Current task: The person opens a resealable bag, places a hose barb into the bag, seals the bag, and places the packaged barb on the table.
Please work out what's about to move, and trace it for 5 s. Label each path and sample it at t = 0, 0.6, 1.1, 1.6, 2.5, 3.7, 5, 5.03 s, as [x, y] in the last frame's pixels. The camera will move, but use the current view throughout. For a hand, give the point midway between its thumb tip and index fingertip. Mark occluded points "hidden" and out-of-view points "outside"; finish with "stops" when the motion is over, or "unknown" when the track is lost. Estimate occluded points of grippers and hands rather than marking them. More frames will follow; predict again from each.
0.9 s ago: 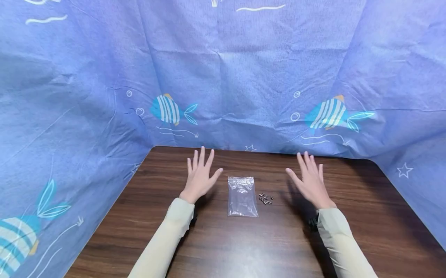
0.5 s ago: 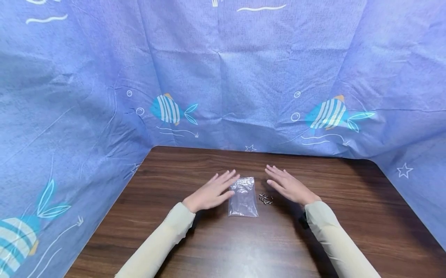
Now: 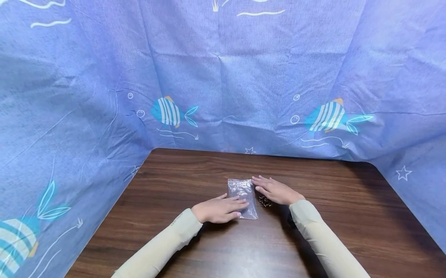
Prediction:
clear resealable plastic bag: [242, 198] [242, 200] [240, 199] [236, 194] [231, 190] [233, 191] [229, 191] [229, 191]
left hand: [245, 211] [245, 216] [241, 212] [235, 205] [228, 198] [236, 189] [240, 191] [240, 191]
right hand: [254, 185] [249, 190] [251, 192] [253, 195] [249, 203] [252, 188] [246, 190] [246, 190]

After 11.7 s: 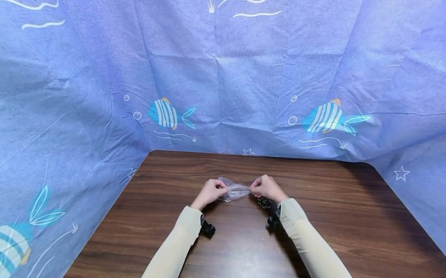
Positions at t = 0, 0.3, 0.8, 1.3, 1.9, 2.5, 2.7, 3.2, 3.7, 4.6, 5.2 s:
left hand: [227, 193] [228, 193] [232, 187] [239, 189] stops
right hand: [251, 192] [251, 192] [249, 191] [247, 191] [248, 191] [261, 195] [267, 199] [272, 205] [272, 206] [273, 201] [263, 193]

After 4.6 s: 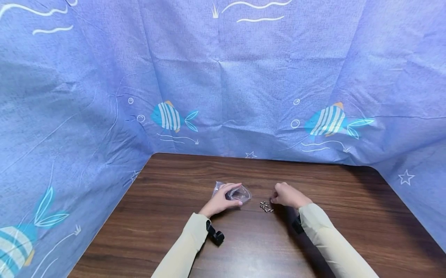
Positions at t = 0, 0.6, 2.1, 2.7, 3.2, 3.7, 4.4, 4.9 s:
right hand: [276, 204] [266, 196] [245, 192] [244, 193] [252, 196] [265, 201] [272, 207] [272, 208]

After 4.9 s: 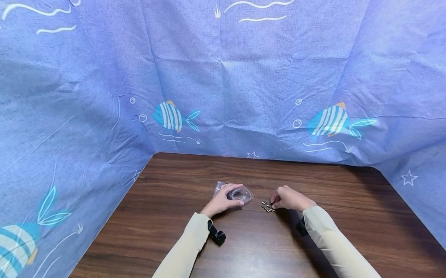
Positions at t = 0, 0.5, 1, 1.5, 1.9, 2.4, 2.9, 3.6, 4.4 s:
small metal hose barb: hidden hidden [274, 210] [274, 210] [274, 210] [272, 205] [265, 198] [254, 194] [242, 197]
right hand: [273, 208] [273, 208] [276, 212] [275, 213] [275, 212] [274, 207] [267, 199] [257, 195] [249, 194]

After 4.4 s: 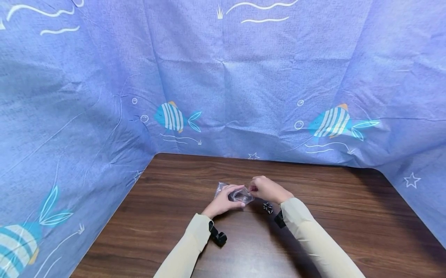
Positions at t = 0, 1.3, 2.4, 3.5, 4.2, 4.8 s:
right hand: [251, 195] [260, 196] [273, 207] stops

